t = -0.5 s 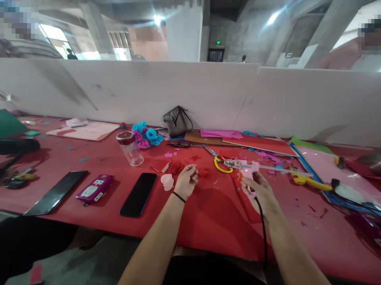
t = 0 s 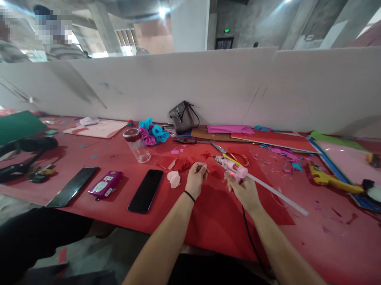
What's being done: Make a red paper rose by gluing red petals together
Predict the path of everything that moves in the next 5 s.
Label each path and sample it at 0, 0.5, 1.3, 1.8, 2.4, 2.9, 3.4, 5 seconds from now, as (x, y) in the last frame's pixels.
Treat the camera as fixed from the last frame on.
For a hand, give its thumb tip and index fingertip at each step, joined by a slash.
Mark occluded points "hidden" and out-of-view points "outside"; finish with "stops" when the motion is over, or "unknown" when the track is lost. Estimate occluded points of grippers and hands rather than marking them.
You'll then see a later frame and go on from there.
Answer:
pink hot glue gun: (233, 168) (231, 171) (229, 172) (229, 171) (228, 172) (226, 172) (228, 171) (276, 174)
left hand: (208, 164)/(205, 168) (210, 164)/(207, 167) (208, 166)/(206, 168) (209, 167)/(207, 169) (207, 165)/(206, 168) (208, 166)/(207, 169) (208, 165)/(207, 169) (179, 160)/(179, 163)
right hand: (225, 173)/(228, 181) (224, 177)/(227, 187) (222, 180)/(229, 191) (223, 179)/(230, 190) (223, 179)/(230, 190) (220, 180)/(227, 190) (222, 179)/(229, 189) (263, 173)/(258, 170)

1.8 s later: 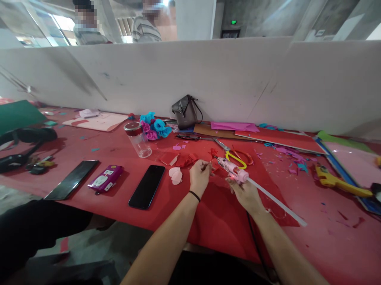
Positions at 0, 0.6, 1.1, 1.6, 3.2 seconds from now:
pink hot glue gun: (234, 170) (233, 171) (231, 171) (232, 169) (283, 175)
left hand: (212, 165)/(210, 167) (210, 163)/(209, 166) (211, 164)/(210, 167) (211, 163)/(210, 166) (182, 157)/(182, 160)
right hand: (227, 178)/(233, 189) (227, 178)/(234, 189) (224, 179)/(230, 189) (226, 177)/(232, 188) (269, 173)/(263, 169)

